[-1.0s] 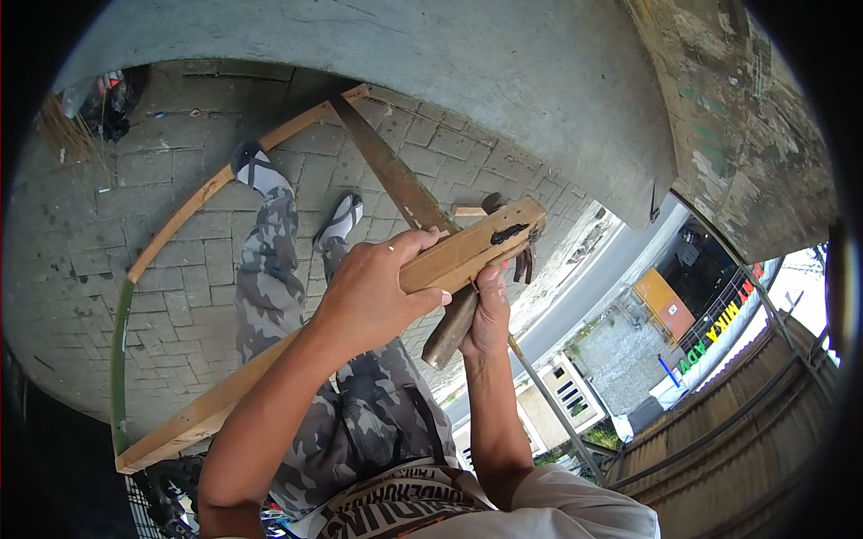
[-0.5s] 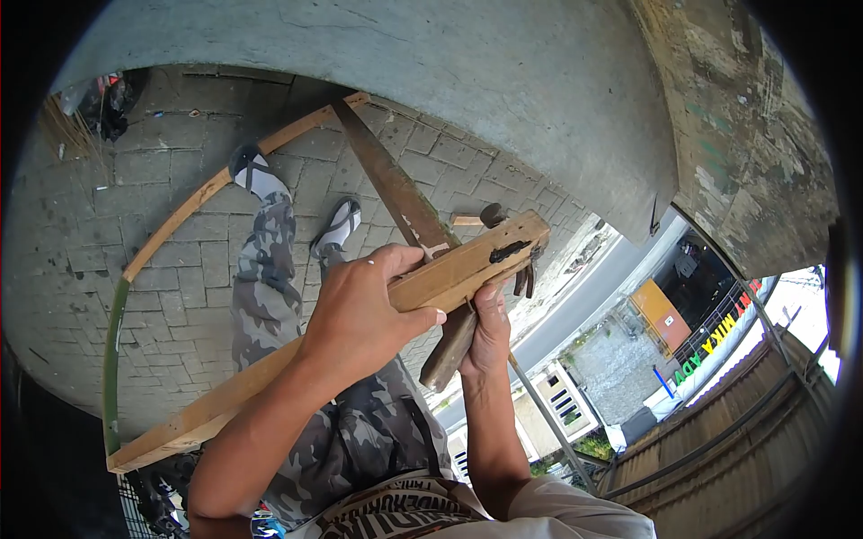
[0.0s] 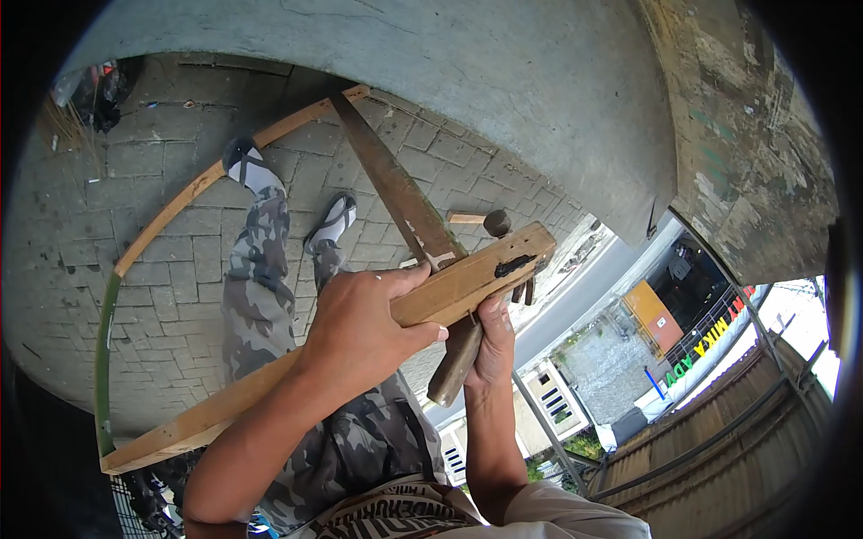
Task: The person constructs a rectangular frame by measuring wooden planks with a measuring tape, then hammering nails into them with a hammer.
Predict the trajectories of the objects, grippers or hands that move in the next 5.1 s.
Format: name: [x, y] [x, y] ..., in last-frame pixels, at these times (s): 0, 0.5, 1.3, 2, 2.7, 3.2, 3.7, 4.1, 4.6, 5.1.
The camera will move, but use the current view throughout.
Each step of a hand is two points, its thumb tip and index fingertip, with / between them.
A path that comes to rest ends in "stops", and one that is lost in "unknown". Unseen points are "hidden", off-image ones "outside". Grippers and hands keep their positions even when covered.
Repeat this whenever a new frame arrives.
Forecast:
claw hammer with wooden handle: [473, 321] [476, 321] [481, 319] [489, 316] [491, 314] [501, 311] stops
rectangular wooden plank frame: [411, 307] [411, 307] [410, 307] [409, 306] [412, 303] [422, 297] [423, 296] stops
left hand: [439, 332]/[417, 269] [438, 333]/[416, 284] [438, 334]/[438, 258] [438, 334]/[432, 256] [443, 329]/[419, 258] [450, 316]/[415, 272] [456, 310]/[418, 274] [455, 311]/[417, 267] [459, 314]/[437, 242] [460, 310]/[454, 230]

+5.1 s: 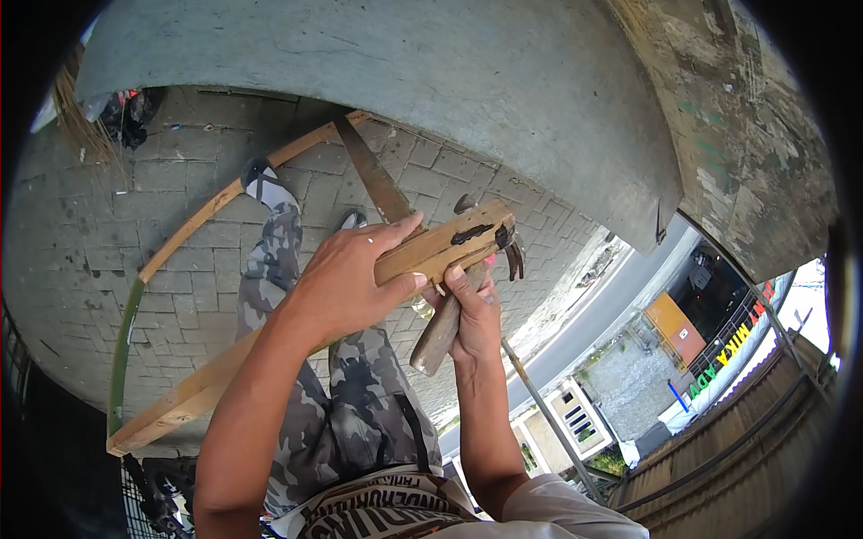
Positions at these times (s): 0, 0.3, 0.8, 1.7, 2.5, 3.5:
claw hammer with wooden handle: [464, 287] [463, 288] [462, 290] [462, 290] [501, 323] [502, 366]
rectangular wooden plank frame: [391, 267] [389, 268] [388, 271] [386, 266] [383, 271] [368, 268]
left hand: [418, 279]/[413, 215] [417, 278]/[412, 217] [416, 279]/[412, 220] [410, 281]/[407, 217] [414, 277]/[404, 218] [403, 270]/[398, 214]
right hand: [453, 264]/[453, 248] [452, 264]/[454, 248] [449, 266]/[452, 251] [450, 266]/[454, 252] [473, 340]/[480, 325] [453, 368]/[463, 352]

